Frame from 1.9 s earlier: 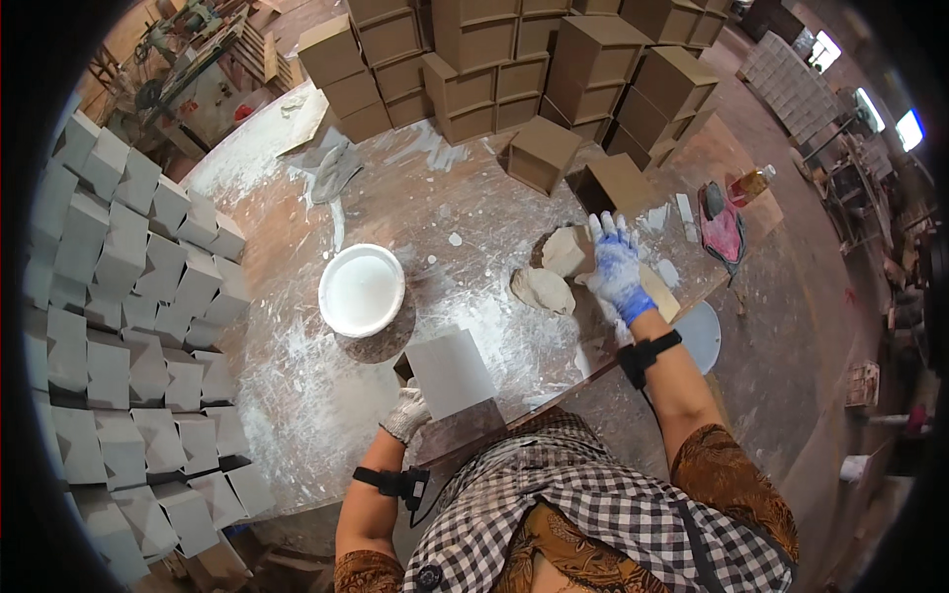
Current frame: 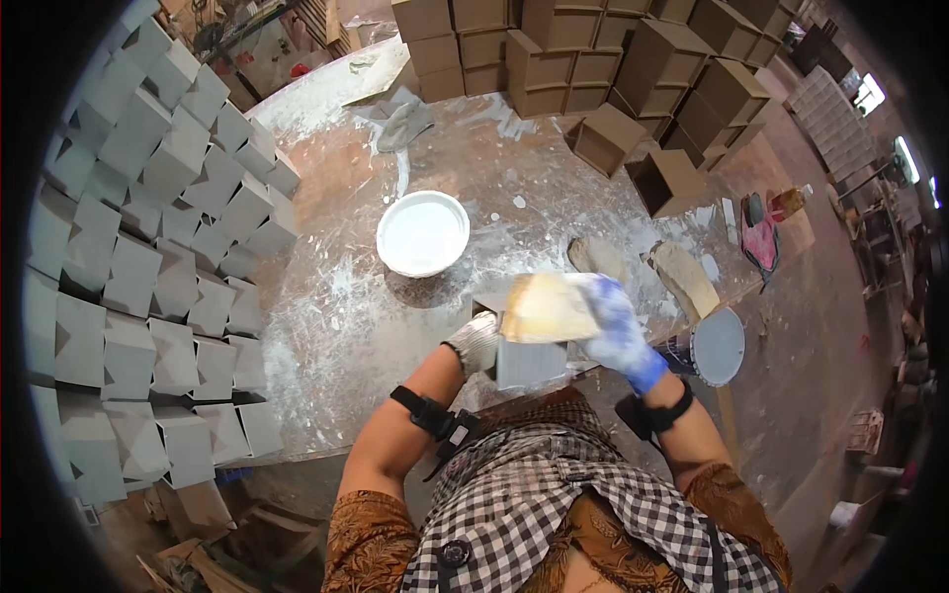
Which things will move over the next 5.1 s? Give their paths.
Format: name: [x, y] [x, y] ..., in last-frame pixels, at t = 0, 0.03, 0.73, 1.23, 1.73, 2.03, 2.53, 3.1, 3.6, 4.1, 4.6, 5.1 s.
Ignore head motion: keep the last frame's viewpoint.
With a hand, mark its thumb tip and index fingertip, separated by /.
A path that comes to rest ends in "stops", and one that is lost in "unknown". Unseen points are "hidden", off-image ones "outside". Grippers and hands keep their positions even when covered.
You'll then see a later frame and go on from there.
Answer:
white-coated open box: [522, 353] [522, 351] [511, 320] [507, 320] [513, 320] [512, 317] [515, 315] [521, 316] [526, 316] [517, 318] [522, 317] [524, 326]
yellowish foam sponge: [549, 307] [539, 304] [534, 250] [562, 300] [564, 396] [594, 284] [554, 385] [557, 276] [559, 247] [574, 307] [580, 385] [562, 275]
right hand: [570, 327]/[577, 284] [562, 320]/[566, 278] [552, 286]/[557, 243] [577, 320]/[573, 283] [589, 389]/[578, 361] [594, 314]/[618, 269] [570, 388]/[557, 353] [564, 303]/[568, 268] [567, 273]/[582, 230] [586, 329]/[588, 286] [590, 394]/[594, 352] [569, 295]/[575, 262]

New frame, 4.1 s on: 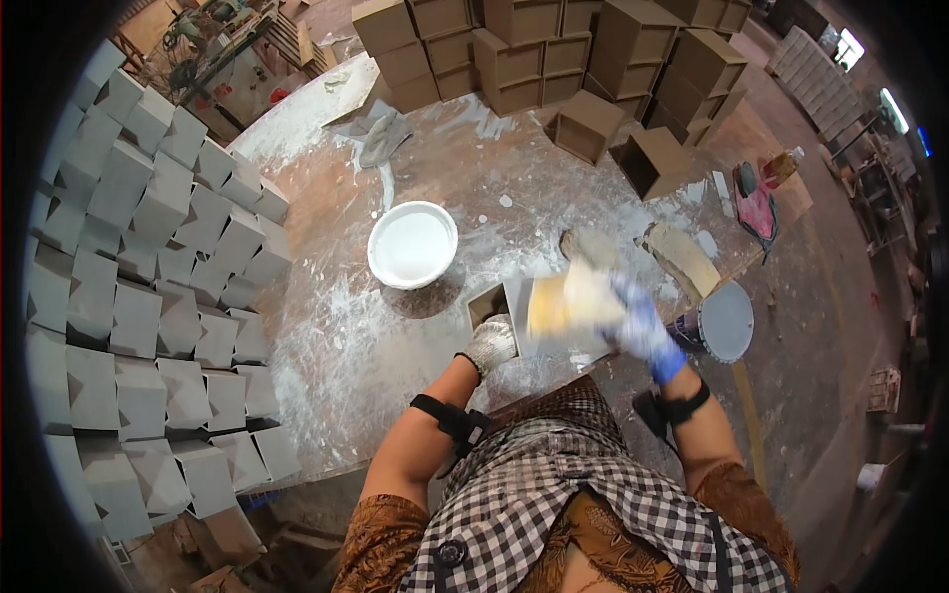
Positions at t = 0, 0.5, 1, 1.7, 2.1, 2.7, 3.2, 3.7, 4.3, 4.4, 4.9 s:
yellowish foam sponge: [571, 302] [586, 380] [557, 271] [531, 283] [586, 312] [619, 372] [608, 308] [603, 254] [543, 265] [545, 282] [605, 349]
left hand: [528, 339]/[524, 330] [526, 347]/[527, 332] [524, 336]/[528, 322] [525, 345]/[527, 336] [525, 338]/[530, 334] [533, 341]/[536, 331] [509, 325]/[512, 315] [514, 308]/[516, 307] [504, 308]/[509, 299] [504, 312]/[511, 299] [511, 305]/[520, 291]
right hand: [584, 323]/[583, 279] [596, 389]/[596, 346] [565, 290]/[568, 256] [550, 314]/[550, 282] [592, 340]/[602, 293] [622, 394]/[635, 347] [606, 336]/[633, 297] [595, 288]/[628, 244] [551, 296]/[557, 254] [556, 310]/[562, 271] [608, 377]/[618, 334]

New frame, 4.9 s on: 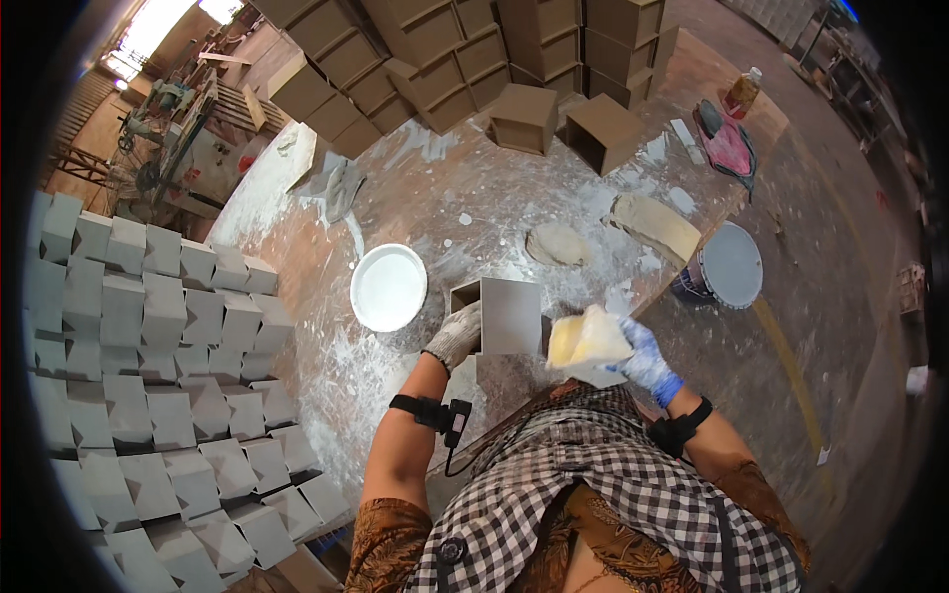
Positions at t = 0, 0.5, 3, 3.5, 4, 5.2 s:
yellowish foam sponge: [587, 341] [596, 291] hidden hidden hidden [688, 209]
left hand: [488, 321]/[495, 304] [469, 340]/[488, 322] unknown
right hand: [596, 368]/[599, 322] [606, 317]/[615, 274] unknown

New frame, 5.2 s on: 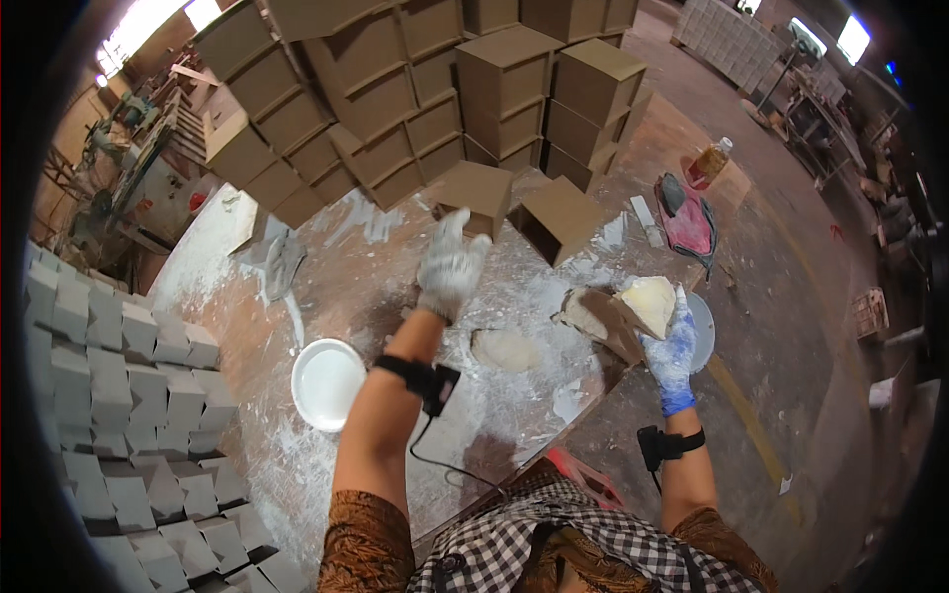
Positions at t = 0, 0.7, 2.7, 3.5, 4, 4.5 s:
crumpled paint-stained rag: [507, 350] [507, 350] [371, 460] [374, 490] [360, 462] [370, 461]
yellowish foam sponge: [645, 307] [625, 274] stops
brown open box: [473, 199] [476, 205] [364, 478] stops
left hand: [480, 243]/[461, 217] [500, 213]/[490, 176] [322, 493]/[342, 479] stops
right hand: [637, 325]/[676, 288] [541, 358]/[547, 324] [368, 470]/[377, 449] [371, 487]/[356, 470] [366, 470]/[350, 436] [356, 448]/[354, 432]

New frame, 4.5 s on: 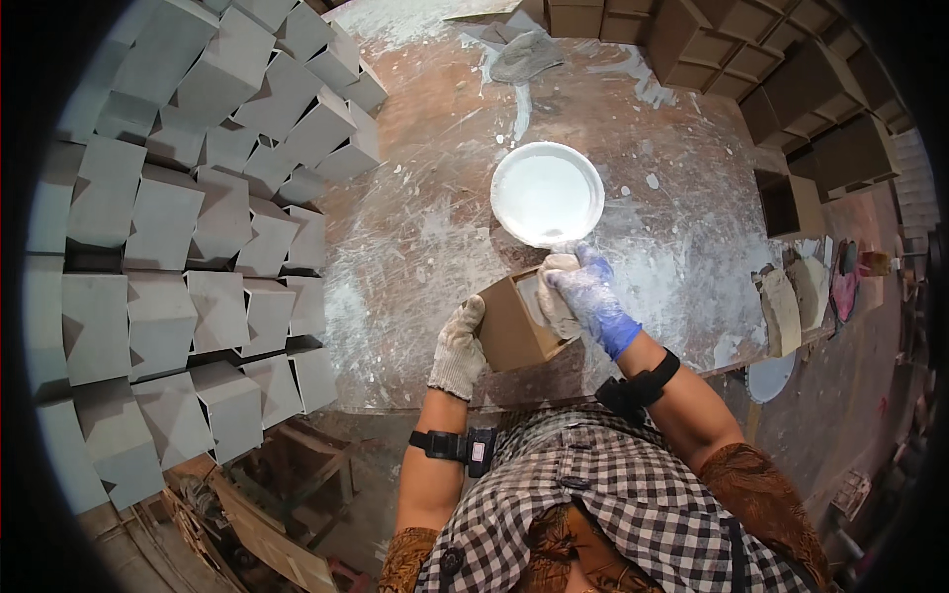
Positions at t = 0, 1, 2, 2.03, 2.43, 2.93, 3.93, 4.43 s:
crumpled paint-stained rag: [558, 296] [528, 304] [571, 325] [572, 322] [568, 324] [522, 320] [524, 292] [556, 323]
brown open box: [519, 319] [509, 326] [514, 312] [514, 312] [514, 317] [501, 350] [502, 322] [507, 319]
left hand: [469, 294]/[489, 297] [465, 295]/[484, 295] [464, 288]/[483, 292] [463, 288]/[482, 292] [492, 368]/[492, 345] [466, 338]/[483, 318] [459, 308]/[475, 304] [464, 303]/[480, 301]
right hand: [550, 275]/[553, 257] [526, 307]/[514, 293] [582, 330]/[565, 335] [588, 326]/[569, 332] [572, 334]/[559, 323] [511, 314]/[501, 302] [539, 292]/[528, 295] [577, 320]/[550, 320]

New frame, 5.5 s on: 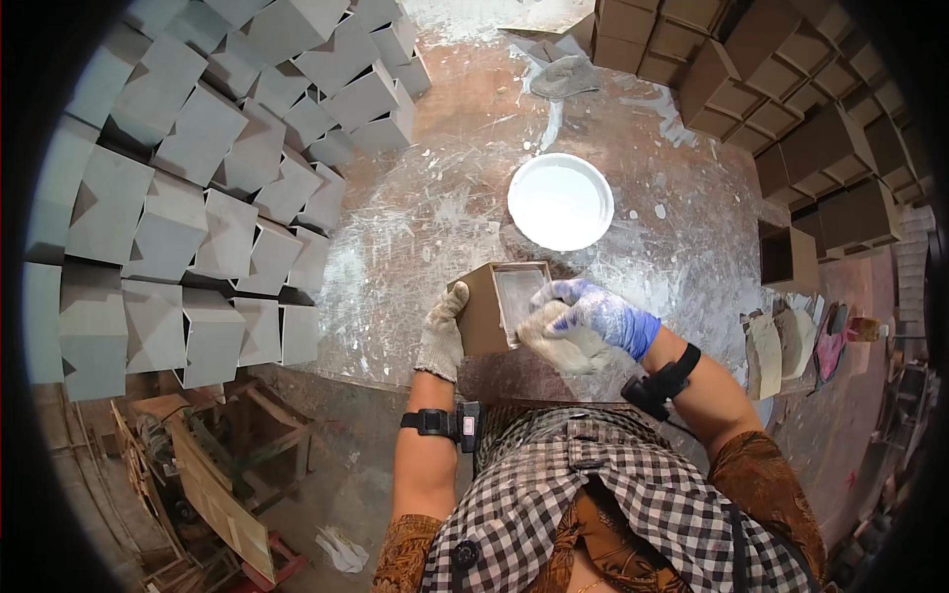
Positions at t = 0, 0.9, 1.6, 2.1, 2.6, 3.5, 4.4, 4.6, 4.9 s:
crumpled paint-stained rag: [560, 338] [566, 284] [528, 323] [512, 337] [511, 332] [590, 342] [564, 315] [573, 318] [622, 280]
right hand: [554, 325]/[537, 306] [562, 256]/[562, 243] [532, 327]/[517, 308] [513, 336]/[502, 329] [536, 345]/[512, 329] [596, 342]/[588, 318] [580, 319]/[563, 316] [576, 322]/[555, 305] [637, 260]/[613, 248]

